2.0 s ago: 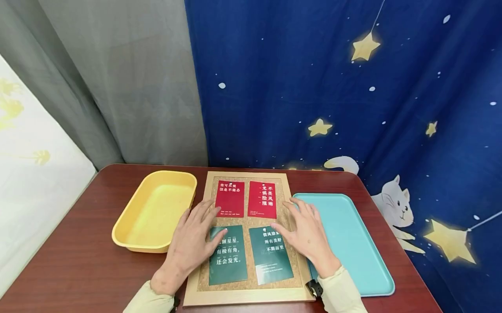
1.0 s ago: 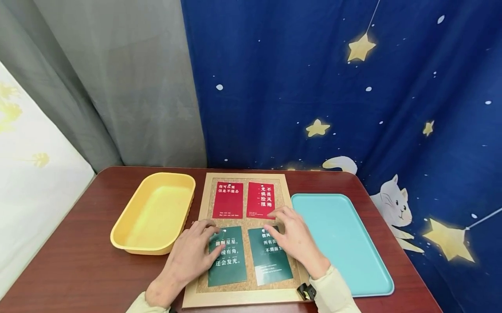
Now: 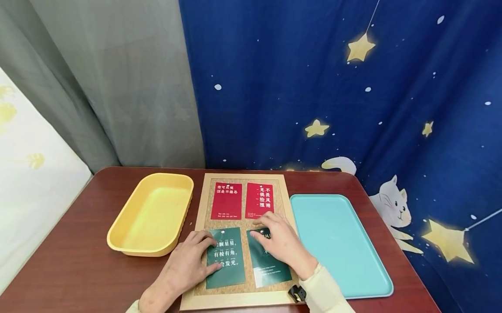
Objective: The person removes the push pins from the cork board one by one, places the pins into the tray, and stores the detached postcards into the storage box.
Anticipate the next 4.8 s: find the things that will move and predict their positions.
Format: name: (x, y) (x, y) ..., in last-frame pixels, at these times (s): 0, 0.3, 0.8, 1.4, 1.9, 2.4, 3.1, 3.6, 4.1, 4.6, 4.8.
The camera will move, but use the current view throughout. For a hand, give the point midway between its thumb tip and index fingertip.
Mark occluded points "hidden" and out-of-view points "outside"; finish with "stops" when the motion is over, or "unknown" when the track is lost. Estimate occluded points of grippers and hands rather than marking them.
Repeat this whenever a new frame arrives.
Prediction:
right hand: (247, 230) (244, 232) (239, 232) (231, 235) (227, 237) (223, 236) (218, 235) stops

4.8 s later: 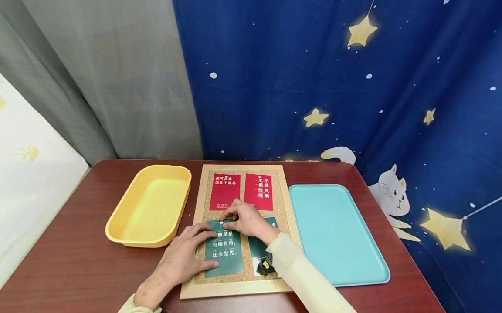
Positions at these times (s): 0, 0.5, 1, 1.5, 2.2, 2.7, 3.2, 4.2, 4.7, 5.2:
small metal push pin: (221, 223) (221, 222) (222, 222) (222, 222) (223, 222) (225, 220) (231, 217) (243, 212) (251, 211) (260, 211)
right hand: (216, 224) (216, 224) (216, 224) (217, 224) (218, 227) (221, 221) (226, 217) (240, 212) (248, 212) (256, 211)

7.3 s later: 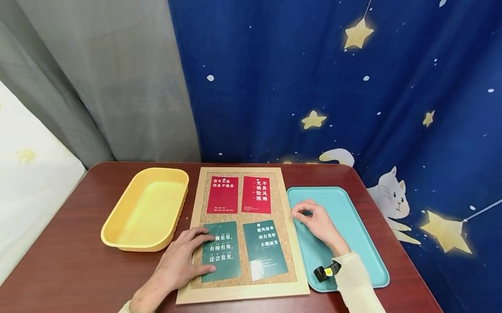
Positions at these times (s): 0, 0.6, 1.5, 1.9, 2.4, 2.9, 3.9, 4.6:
left hand: (211, 254) (210, 255) (212, 255) (211, 255) (210, 250) (206, 241) (207, 238) (207, 233)
right hand: (288, 213) (294, 217) (298, 216) (294, 218) (286, 223) (283, 224) (282, 227) unknown

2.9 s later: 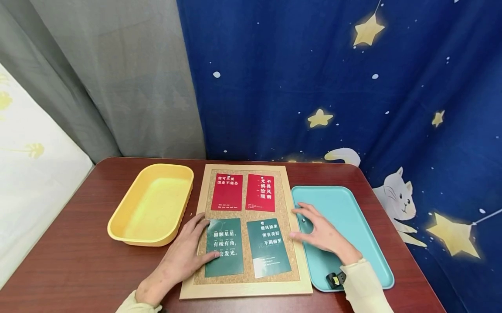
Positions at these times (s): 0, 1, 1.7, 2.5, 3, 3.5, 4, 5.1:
green postcard with white text: (224, 247) (224, 247) (223, 241) (224, 230) (224, 229) (219, 225) (217, 223) (212, 212)
left hand: (210, 238) (211, 235) (211, 230) (211, 219) (210, 219) (206, 215) (204, 212) (197, 205)

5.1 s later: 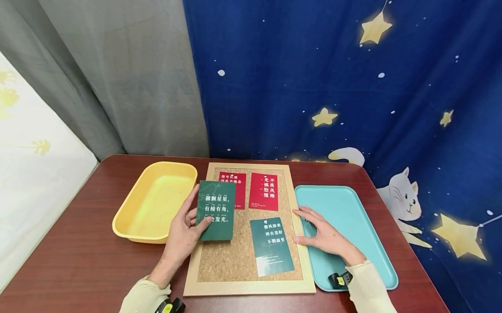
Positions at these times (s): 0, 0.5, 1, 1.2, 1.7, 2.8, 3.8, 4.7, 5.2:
green postcard with white text: (216, 210) (211, 207) (206, 203) (202, 201) (196, 198) (177, 192) (166, 191) (169, 200) (170, 202)
left hand: (201, 203) (196, 200) (190, 195) (187, 193) (180, 191) (162, 186) (145, 184) (150, 191) (151, 195)

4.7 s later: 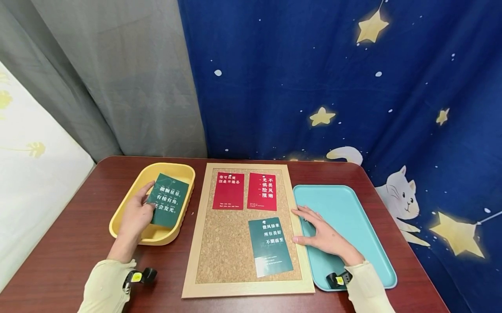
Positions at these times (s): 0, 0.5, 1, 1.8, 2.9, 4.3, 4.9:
left hand: (147, 192) (148, 196) (150, 193) (156, 189) (171, 190) (195, 200) (213, 209)

